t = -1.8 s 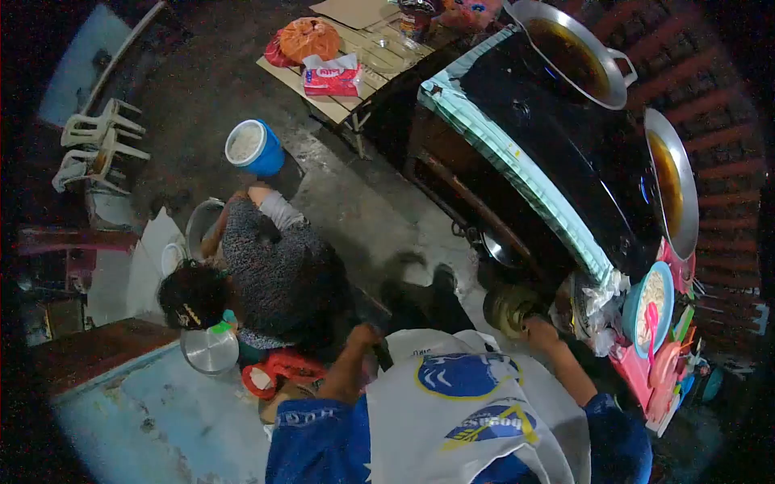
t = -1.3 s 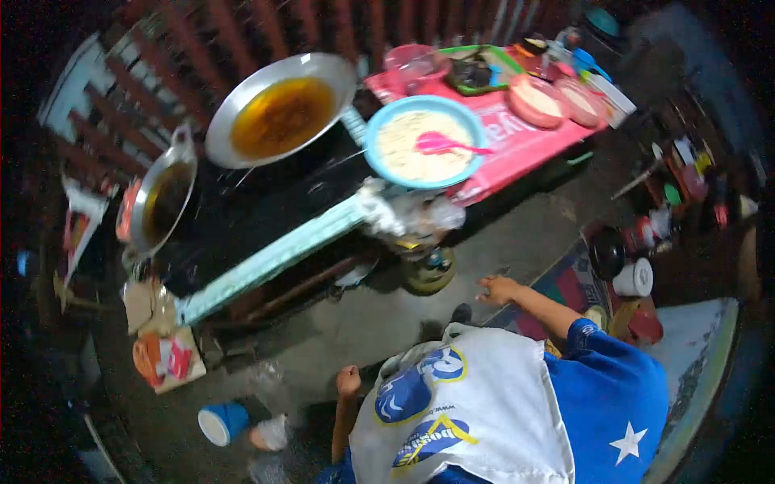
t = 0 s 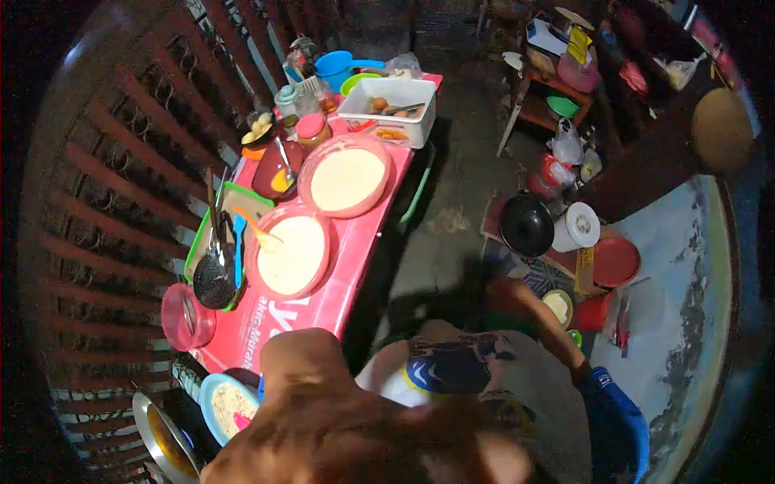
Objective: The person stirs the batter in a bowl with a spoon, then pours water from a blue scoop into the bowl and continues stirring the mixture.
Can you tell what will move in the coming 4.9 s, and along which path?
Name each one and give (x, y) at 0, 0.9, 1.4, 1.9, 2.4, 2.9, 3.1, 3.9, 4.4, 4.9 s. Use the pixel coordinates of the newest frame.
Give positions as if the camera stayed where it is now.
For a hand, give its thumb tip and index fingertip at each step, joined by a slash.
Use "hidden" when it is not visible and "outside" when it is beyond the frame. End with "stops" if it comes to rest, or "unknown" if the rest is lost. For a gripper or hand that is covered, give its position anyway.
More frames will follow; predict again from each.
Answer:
pink bowl of white batter: (292, 252) (292, 252) (292, 252) (292, 252) (292, 252) (287, 256) (285, 271) (270, 308) stops
orange plastic ladle: (262, 235) (262, 235) (262, 235) (262, 235) (262, 235) (258, 234) (264, 244) (276, 297) (274, 300) (259, 321)
blue spatula: (239, 248) (239, 248) (239, 248) (239, 248) (239, 248) (239, 248) (239, 248) (240, 248) (239, 226) (238, 220)
left hand: outside (389, 16)/(387, 25) (422, 50)/(420, 54) (413, 59)/(410, 65) (375, 246)/(378, 247) (297, 288)/(302, 285) (282, 316)/(286, 313) (274, 359)/(277, 363) (286, 291)/(273, 283) (249, 323)/(250, 324)
right hand: (491, 298)/(489, 290) (423, 97)/(407, 90) (417, 92)/(412, 93) (402, 94)/(400, 98) (417, 73)/(413, 73) (264, 201)/(250, 202) (244, 222)/(236, 226) (232, 251)/(236, 240) (237, 223)/(236, 219) (233, 221)/(236, 226)

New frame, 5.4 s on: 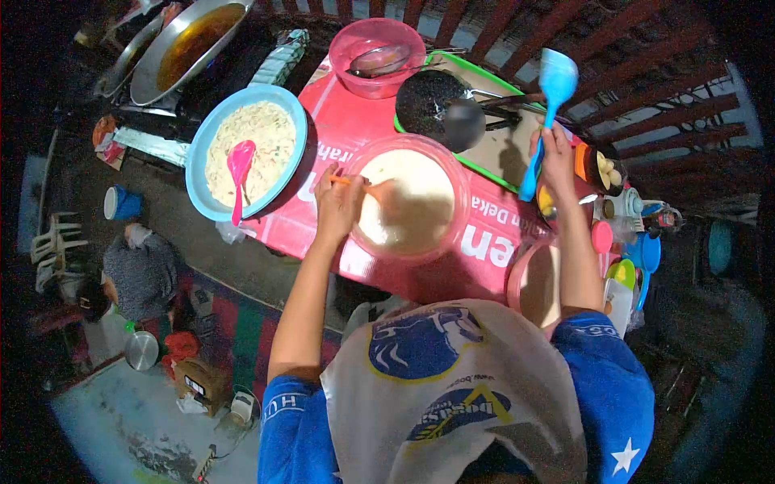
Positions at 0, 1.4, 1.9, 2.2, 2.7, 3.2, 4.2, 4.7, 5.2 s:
pink bowl of white batter: (406, 198) (409, 198) (414, 199) (422, 206) (412, 204) (417, 204) (426, 211) stops
orange plastic ladle: (368, 189) (366, 192) (381, 177) (380, 191) (367, 204) (385, 178) (384, 196) (381, 211) (393, 181)
blue spatula: (546, 122) (499, 189) (490, 162) (495, 171) (499, 233) (495, 184) (509, 227) (505, 210) (472, 156)
left hand: (360, 181)/(359, 180) (345, 177)/(345, 195) (365, 153)/(361, 167) (362, 169)/(364, 183) (339, 188)/(352, 191) (368, 154)/(373, 163) (367, 176)/(373, 181) (352, 193)/(368, 195) (382, 156)/(387, 167)
right hand: (543, 128)/(535, 124) (490, 199)/(472, 184) (472, 178)/(459, 164) (476, 184)/(460, 169) (494, 239)/(476, 218) (483, 192)/(463, 175) (499, 232)/(484, 216) (497, 219)/(486, 206) (455, 173)/(450, 167)

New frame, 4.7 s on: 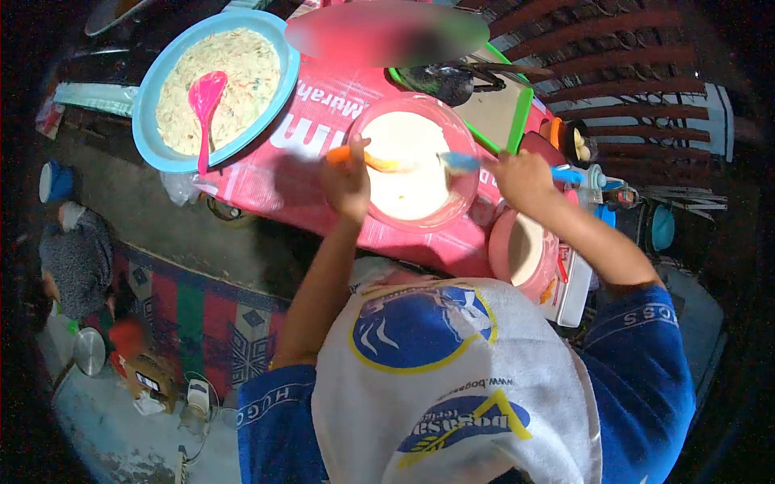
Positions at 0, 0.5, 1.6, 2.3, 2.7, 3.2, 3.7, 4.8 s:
orange plastic ladle: (374, 161) (386, 128) (374, 151) (379, 159) (378, 172) stops
blue spatula: (509, 169) (488, 112) (511, 181) (513, 153) (510, 196) (493, 221) (492, 211) (520, 182)
left hand: (354, 136)/(365, 141) (388, 99)/(386, 112) (364, 116)/(367, 124) (366, 127)/(379, 136) (356, 141)/(367, 145) (354, 144)/(367, 147) (350, 146)/(360, 147) (356, 144)/(377, 146)
right hand: (506, 177)/(493, 163) (475, 127)/(468, 119) (503, 187)/(492, 175) (504, 162)/(490, 149) (503, 203)/(494, 189) (486, 226)/(486, 221) (491, 230)/(481, 212) (511, 182)/(506, 172)

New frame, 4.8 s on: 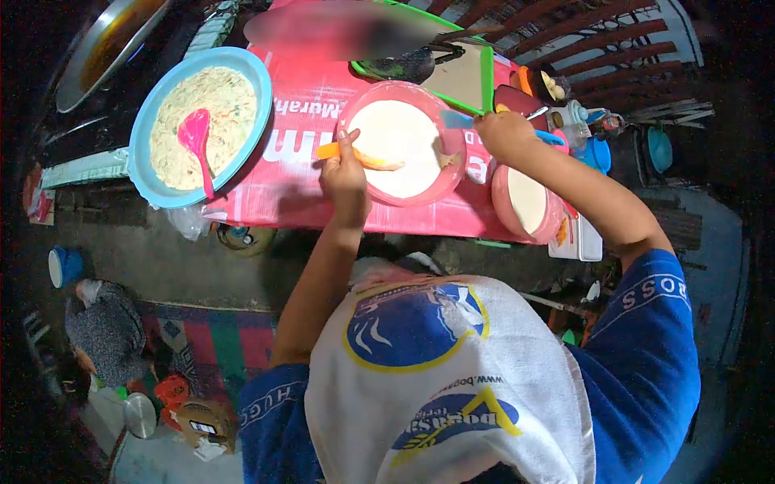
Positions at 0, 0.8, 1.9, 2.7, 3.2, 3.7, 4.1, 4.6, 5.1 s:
orange plastic ladle: (363, 159) (360, 162) (375, 162) (374, 159) (394, 138) (402, 143) (402, 173) (393, 179) (408, 159)
blue spatula: (499, 128) (466, 180) (517, 135) (496, 153) (465, 152) (452, 159) (474, 151) (484, 158) (484, 183)
left hand: (339, 135)/(359, 132) (344, 142)/(353, 144) (362, 151)/(361, 149) (362, 152)/(360, 146) (387, 129)/(381, 124) (400, 121)/(386, 121) (384, 185)/(379, 185) (385, 201)/(386, 193) (378, 194)/(374, 189)
right hand: (490, 131)/(484, 124) (482, 204)/(474, 183) (504, 138)/(503, 133) (504, 163)/(491, 154) (473, 156)/(452, 158) (469, 159)/(451, 152) (504, 157)/(491, 149) (502, 165)/(495, 153) (482, 183)/(479, 177)

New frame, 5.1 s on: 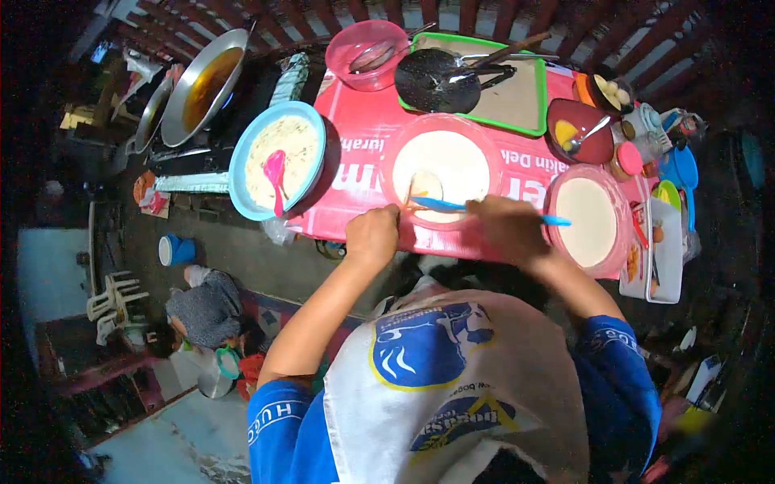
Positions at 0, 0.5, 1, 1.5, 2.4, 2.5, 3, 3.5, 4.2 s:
orange plastic ladle: (419, 191) (420, 192) (427, 179) (432, 174) (432, 171) (439, 171) (427, 177) stops
blue spatula: (484, 212) (491, 198) (493, 207) (505, 186) (510, 200) (502, 211) (509, 198) (504, 206) (507, 215)
left hand: (389, 223)/(389, 219) (403, 218)/(399, 219) (401, 207)/(395, 207) (392, 198)/(391, 195) (405, 194)/(402, 192) (407, 194)/(404, 193) (401, 197)/(395, 197) (401, 196)/(396, 198) (398, 208)/(396, 209)
right hand: (481, 212)/(480, 205) (476, 202)/(477, 196) (478, 203)/(478, 199) (490, 192)/(488, 188) (488, 201)/(487, 201) (485, 205)/(483, 205) (504, 202)/(501, 199) (511, 219)/(507, 210) (491, 211)/(491, 206)

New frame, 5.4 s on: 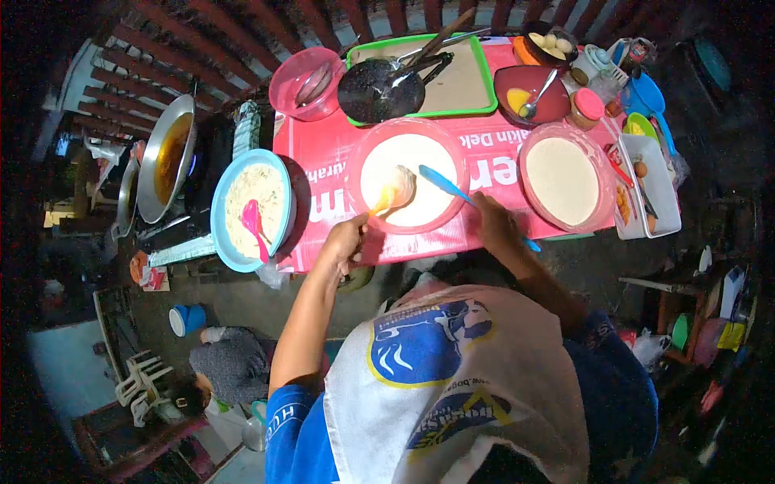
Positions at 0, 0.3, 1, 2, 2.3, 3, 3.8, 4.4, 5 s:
orange plastic ladle: (392, 194) (397, 190) (391, 196) (392, 184) (384, 188) (385, 184) (386, 185) (395, 175) (397, 186)
blue spatula: (473, 204) (443, 210) (450, 201) (449, 207) (466, 187) (460, 198) (469, 199) (447, 200) (468, 175)
left hand: (363, 212)/(366, 228) (372, 212)/(372, 227) (375, 219)/(370, 240) (368, 213)/(363, 235) (359, 217)/(354, 238) (365, 211)/(361, 232) (361, 209)/(362, 228) (369, 197)/(372, 219) (365, 210)/(368, 231)
right hand: (483, 208)/(475, 198) (459, 222)/(452, 211) (458, 214)/(451, 201) (465, 211)/(454, 199) (478, 196)/(470, 186) (467, 206)/(459, 196) (477, 206)/(473, 197) (460, 210)/(450, 195) (478, 187)/(472, 179)

